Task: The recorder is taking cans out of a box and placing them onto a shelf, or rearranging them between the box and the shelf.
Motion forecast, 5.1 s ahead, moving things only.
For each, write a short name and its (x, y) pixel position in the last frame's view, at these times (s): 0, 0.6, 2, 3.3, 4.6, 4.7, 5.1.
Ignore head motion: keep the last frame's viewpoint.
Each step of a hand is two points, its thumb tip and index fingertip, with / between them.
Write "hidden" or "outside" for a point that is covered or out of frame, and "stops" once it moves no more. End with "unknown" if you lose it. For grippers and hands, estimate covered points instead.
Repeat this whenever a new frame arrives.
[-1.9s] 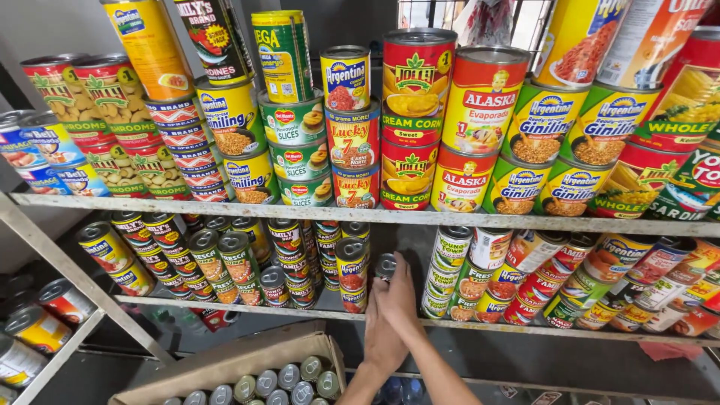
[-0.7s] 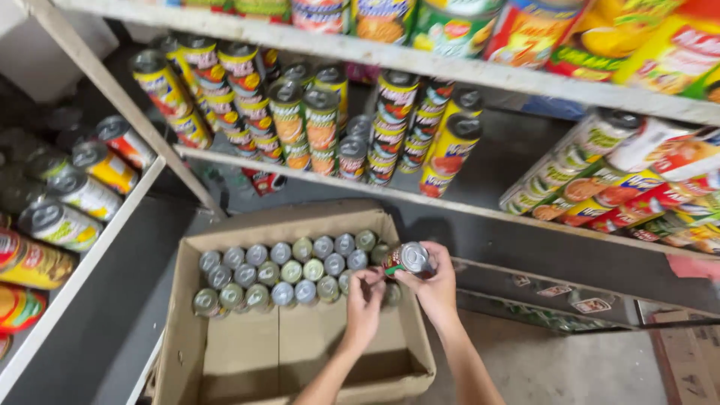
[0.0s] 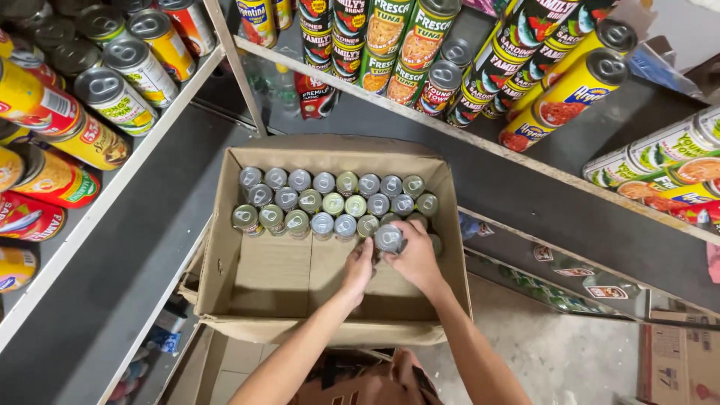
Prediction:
small green-and-red sardine can: (389, 240) (386, 248) (394, 255) stops
black Family's sardine can: (529, 17) (529, 17) (529, 17) (529, 17) (561, 20) (559, 19) (548, 60)
left hand: (368, 239)/(378, 245) (384, 248)/(382, 235) (385, 250)/(372, 247) (460, 178)/(460, 156) (549, 54)/(540, 5) (549, 51)/(545, 1) (530, 80)/(534, 21)
right hand: (384, 254)/(394, 224) (383, 263)/(392, 235) (407, 260)/(422, 243) (482, 149)/(500, 141) (544, 42)/outside (544, 45)/(601, 5) (529, 79)/(584, 56)

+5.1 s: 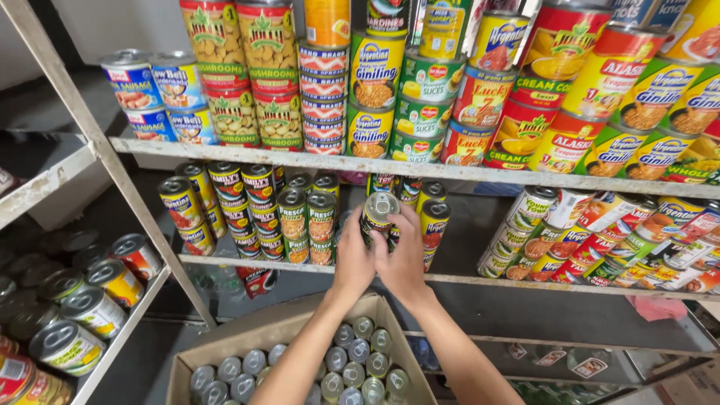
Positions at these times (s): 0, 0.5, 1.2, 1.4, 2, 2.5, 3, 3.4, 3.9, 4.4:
black Family's sardine can: (380, 219) (355, 288) (332, 391) (332, 401) outside outside outside outside outside outside
left hand: (378, 231)/(362, 202) (344, 306)/(334, 273) outside/(312, 373) outside/(322, 387) outside outside/(329, 395) outside/(334, 396) outside/(329, 390) (354, 364)/(331, 340) (379, 271)/(358, 242)
right hand: (375, 233)/(392, 215) (345, 306)/(375, 270) outside/(329, 369) outside/(330, 382) outside outside outside outside (360, 380)/(355, 366) (376, 252)/(383, 223)

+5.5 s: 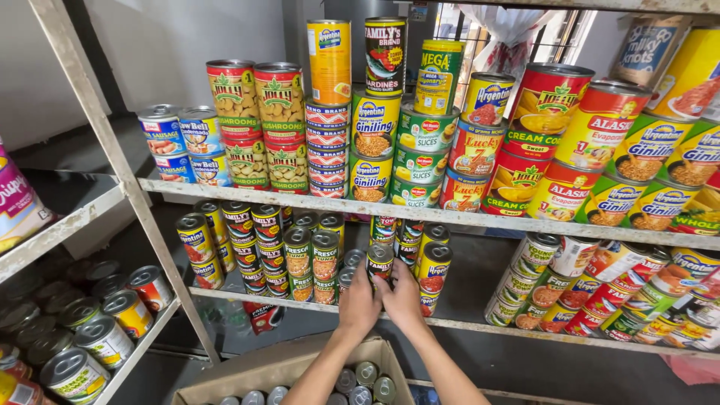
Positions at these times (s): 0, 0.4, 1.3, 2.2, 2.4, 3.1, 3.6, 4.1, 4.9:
black Family's sardine can: (380, 262) (384, 274) outside outside outside outside outside stops
left hand: (377, 289)/(362, 255) (381, 297)/(364, 262) outside/(321, 388) outside outside outside outside outside outside
right hand: (375, 279)/(389, 258) (380, 291)/(397, 268) outside/(344, 391) outside outside outside outside outside outside

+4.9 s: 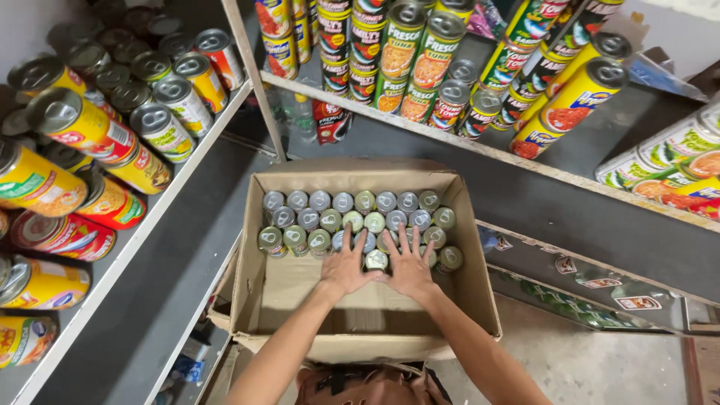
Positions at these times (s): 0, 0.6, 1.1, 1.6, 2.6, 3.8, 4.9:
black Family's sardine can: (479, 114) (479, 114) (479, 114) (488, 133) (400, 199) (334, 254) (338, 271)
left hand: (382, 277)/(365, 229) (428, 197)/(428, 180) (470, 160)/(468, 124) (465, 158)/(474, 115) (406, 213)/(396, 178) (339, 269)/(331, 241) (336, 285)/(338, 252)
right hand: (374, 280)/(387, 229) (456, 181)/(470, 163) (483, 146)/(502, 109) (471, 145)/(494, 132) (401, 209)/(418, 181) (356, 285)/(356, 264) (365, 282)/(361, 272)

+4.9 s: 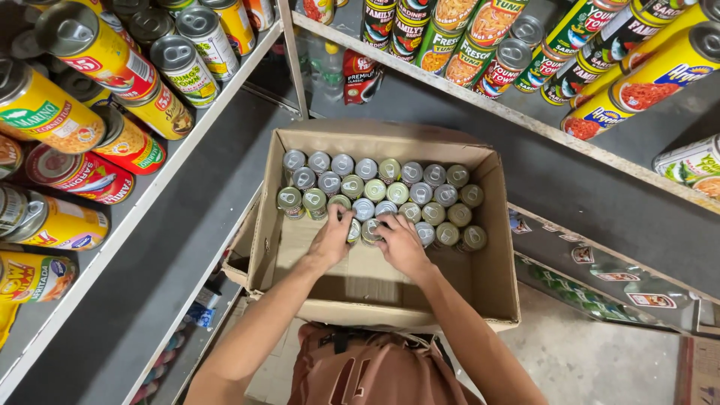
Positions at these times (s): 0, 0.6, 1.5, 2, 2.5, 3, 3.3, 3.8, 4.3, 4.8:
Young's Town sardine can: (502, 70) (502, 70) (502, 70) (502, 70) (514, 74) (509, 96) (459, 132) (357, 167) (324, 206) (321, 221)
left hand: (348, 244)/(354, 211) (342, 240)/(356, 217) (443, 186)/(438, 151) (491, 131)/(479, 79) (487, 129)/(479, 61) (478, 140)/(480, 73) (453, 154)/(455, 102) (360, 186)/(345, 154) (331, 221)/(315, 198) (327, 238)/(311, 203)
right hand: (379, 245)/(375, 234) (381, 244)/(376, 233) (471, 150)/(479, 130) (502, 102)/(541, 53) (501, 94)/(530, 78) (502, 116)/(525, 114) (452, 147)/(484, 129) (352, 182)/(370, 145) (321, 224)/(323, 192) (344, 239)/(346, 220)

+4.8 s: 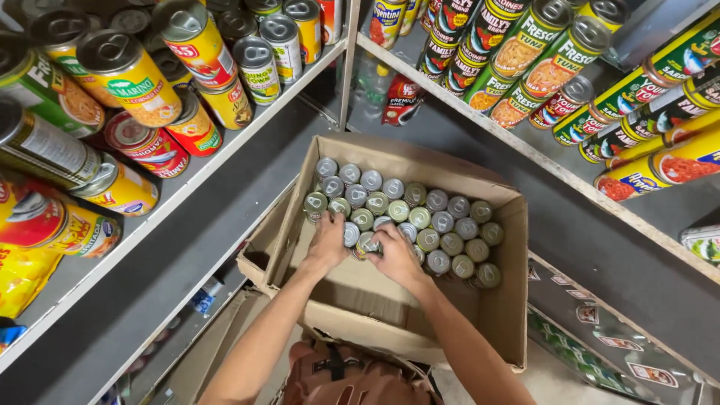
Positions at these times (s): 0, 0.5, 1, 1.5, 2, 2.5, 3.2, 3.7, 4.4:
black Family's sardine can: outside outside outside outside outside outside outside outside (520, 31)
left hand: (350, 253)/(341, 217) (343, 261)/(340, 223) (344, 255)/(342, 221) (343, 256)/(342, 225) (351, 233)/(352, 196) (469, 134)/(488, 62) (503, 100)/(535, 21) (502, 99)/(528, 19) (480, 95)/(499, 56)
right hand: (367, 257)/(373, 239) (369, 258)/(373, 247) (371, 258)/(372, 246) (373, 256)/(373, 248) (389, 237)/(388, 228) (497, 90)/(508, 66) (538, 7)/outside outside (509, 41)/(545, 26)

